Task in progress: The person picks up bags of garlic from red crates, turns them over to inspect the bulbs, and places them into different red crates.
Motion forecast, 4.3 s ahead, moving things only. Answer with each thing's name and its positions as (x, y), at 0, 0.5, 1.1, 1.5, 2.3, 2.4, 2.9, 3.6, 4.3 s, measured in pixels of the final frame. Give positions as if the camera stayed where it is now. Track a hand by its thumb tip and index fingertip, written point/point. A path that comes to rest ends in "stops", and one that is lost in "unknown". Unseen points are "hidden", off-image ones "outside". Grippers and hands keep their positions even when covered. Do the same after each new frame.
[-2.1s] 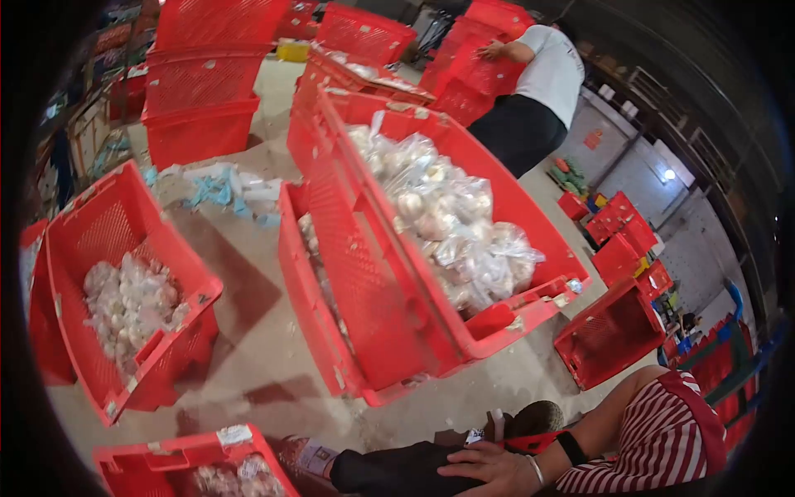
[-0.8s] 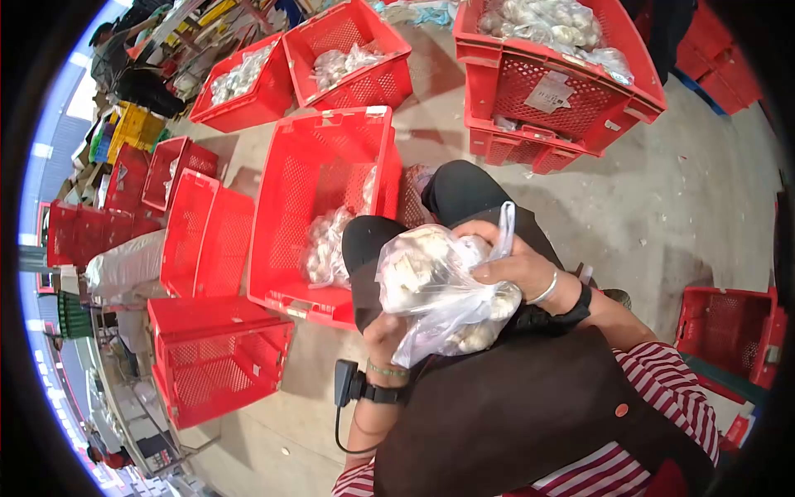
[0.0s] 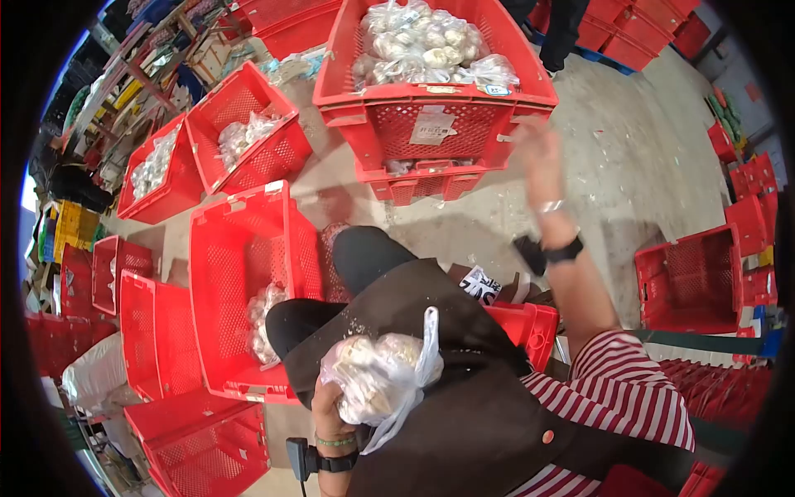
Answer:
clear plastic bag of garlic: (379, 375) (408, 321) (404, 327) (380, 355) (369, 335) (361, 332) (396, 7) hidden hidden
clear plastic bag of garlic: hidden hidden hidden hidden hidden hidden hidden (302, 292) (220, 324)
red crate full of bagged garlic: (432, 84) (427, 95) (429, 92) (456, 80) stops
left hand: (340, 381)/(350, 344) (380, 307)/(391, 285) (368, 321)/(378, 295) (338, 348)/(353, 313) (357, 355)/(353, 317) (359, 356)/(351, 318) (251, 315)/(254, 315) (307, 300)/(285, 293) (219, 352)/(204, 326)
right hand: (517, 138)/(528, 126) (543, 85)/(542, 74) (540, 85)/(562, 80) (393, 337)/(361, 311) (381, 294)/(372, 279) (384, 304)/(368, 280) (451, 38)/(449, 19) (333, 269)/(329, 235) (298, 303)/(286, 259)

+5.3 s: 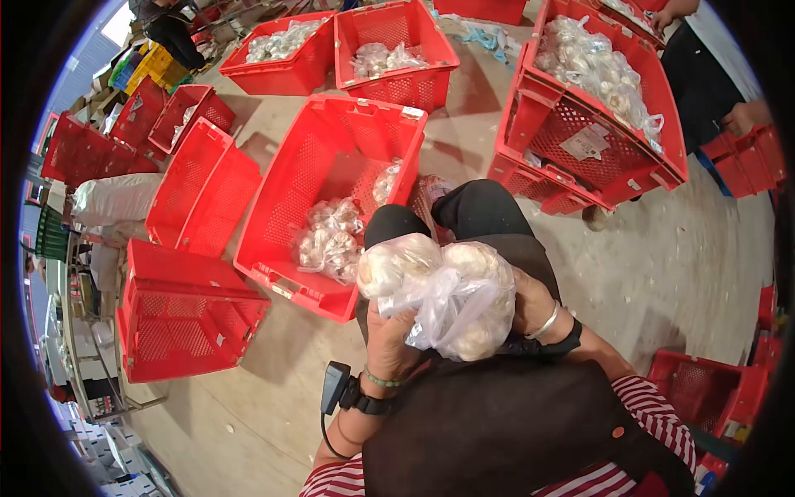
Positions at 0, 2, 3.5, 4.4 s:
clear plastic bag of garlic: (441, 296) (623, 35) hidden hidden
clear plastic bag of garlic: (388, 183) (388, 183) (443, 268) (461, 299)
left hand: (415, 310)/(404, 276) (360, 188)/(353, 188) (441, 312)/(423, 285) (463, 308)/(455, 274)
right hand: (512, 264)/(463, 244) (653, 59)/(656, 52) (477, 274)/(442, 238) (511, 272)/(484, 259)

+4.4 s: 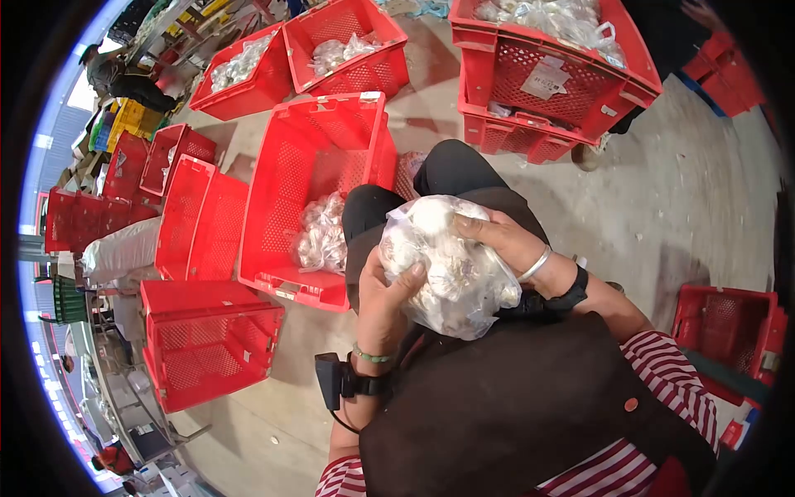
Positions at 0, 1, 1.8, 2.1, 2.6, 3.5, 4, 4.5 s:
clear plastic bag of garlic: (445, 263) (451, 262) (458, 234) (454, 228) (439, 216) (438, 209) (437, 196) outside
left hand: (417, 268)/(408, 236) (430, 275)/(420, 228) (420, 244)/(415, 213) (417, 238)/(421, 218) (395, 234)/(417, 222) (427, 247)/(387, 210) (423, 237)/(385, 196) (315, 243)/(308, 245)
right hand: (459, 221)/(437, 215) (464, 242)/(448, 209) (478, 201)/(470, 178) (470, 229)/(466, 180) (462, 217)/(439, 213) (455, 250)/(442, 227) (455, 199)/(440, 181) (542, 36)/(546, 17)

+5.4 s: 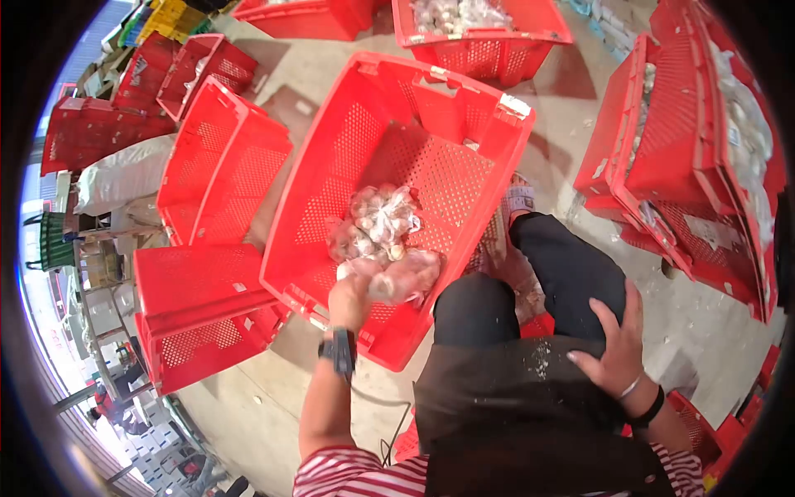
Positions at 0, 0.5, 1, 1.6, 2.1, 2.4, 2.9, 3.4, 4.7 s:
clear plastic bag of garlic: (391, 276) (464, 485) outside (542, 496) (542, 486) (550, 456) (544, 453) (546, 470) (551, 453)
left hand: (363, 292)/(368, 282) outside outside/(483, 456) outside/(522, 484) outside/(529, 466) (533, 477)/(539, 441) (530, 481)/(542, 427) (533, 491)/(538, 436) (542, 490)/(550, 427)
right hand: (580, 354)/(600, 304) (508, 419)/(459, 417) outside/(551, 471) outside/(576, 474) outside/(577, 467) (576, 472)/(574, 407) (585, 457)/(579, 408) (594, 494)/(589, 451) (586, 436)/(583, 416)

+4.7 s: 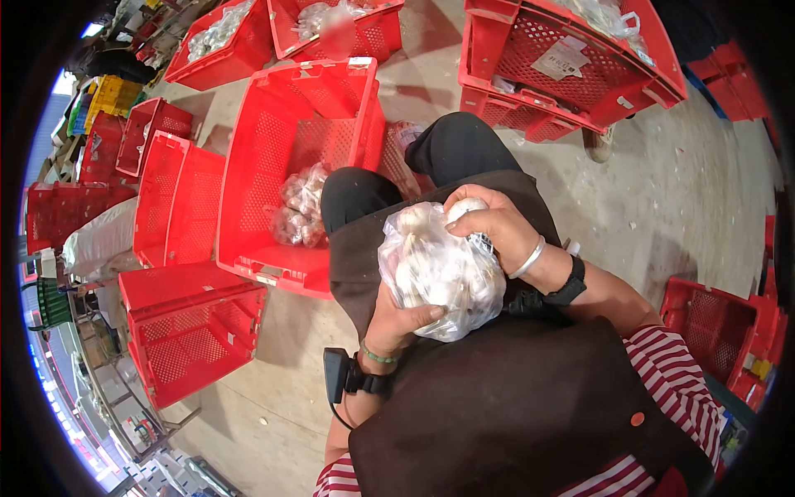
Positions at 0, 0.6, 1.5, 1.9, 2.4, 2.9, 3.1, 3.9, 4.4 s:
clear plastic bag of garlic: (441, 270) (418, 254) hidden hidden hidden hidden hidden hidden hidden
labelled plastic bag of garlic: hidden hidden (347, 178) (341, 180) (253, 188) (386, 283) (382, 286) (394, 260) (402, 245)
left hand: (442, 310)/(423, 240) (424, 279)/(409, 231) (353, 189)/(345, 180) (330, 190)/(330, 187) (212, 210)/(225, 190) (327, 282)/(361, 248) (357, 282)/(369, 247) (354, 254)/(381, 225) (370, 252)/(369, 221)
right hand: (448, 217)/(444, 209) (444, 241)/(427, 203) (569, 17)/outside (537, 17)/(540, 2) (455, 102)/(447, 82) (408, 278)/(390, 235) (410, 296)/(387, 228) (409, 251)/(400, 186) (422, 228)/(414, 177)

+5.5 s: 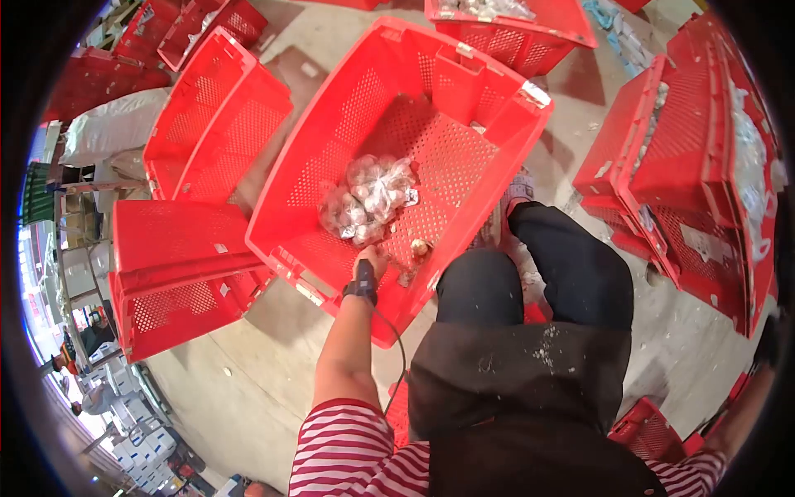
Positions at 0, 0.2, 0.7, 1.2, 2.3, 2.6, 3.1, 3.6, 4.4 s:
labelled plastic bag of garlic: (383, 184) (383, 184) (383, 184) (382, 180) (420, 271) (400, 425) outside (475, 381) (516, 383)
labelled plastic bag of garlic: hidden hidden hidden hidden hidden hidden outside (544, 458) (549, 442)
loose garlic bulb: (420, 248) (420, 248) (413, 253) (431, 198) (431, 198) (431, 198) (431, 198) hidden hidden
left hand: (394, 255)/(384, 252) (417, 250)/(407, 241) (414, 249)/(408, 252) (395, 192)/(382, 173) (359, 317)/(350, 308) outside/(255, 479) outside (442, 388)/(468, 368) (497, 388)/(495, 370)

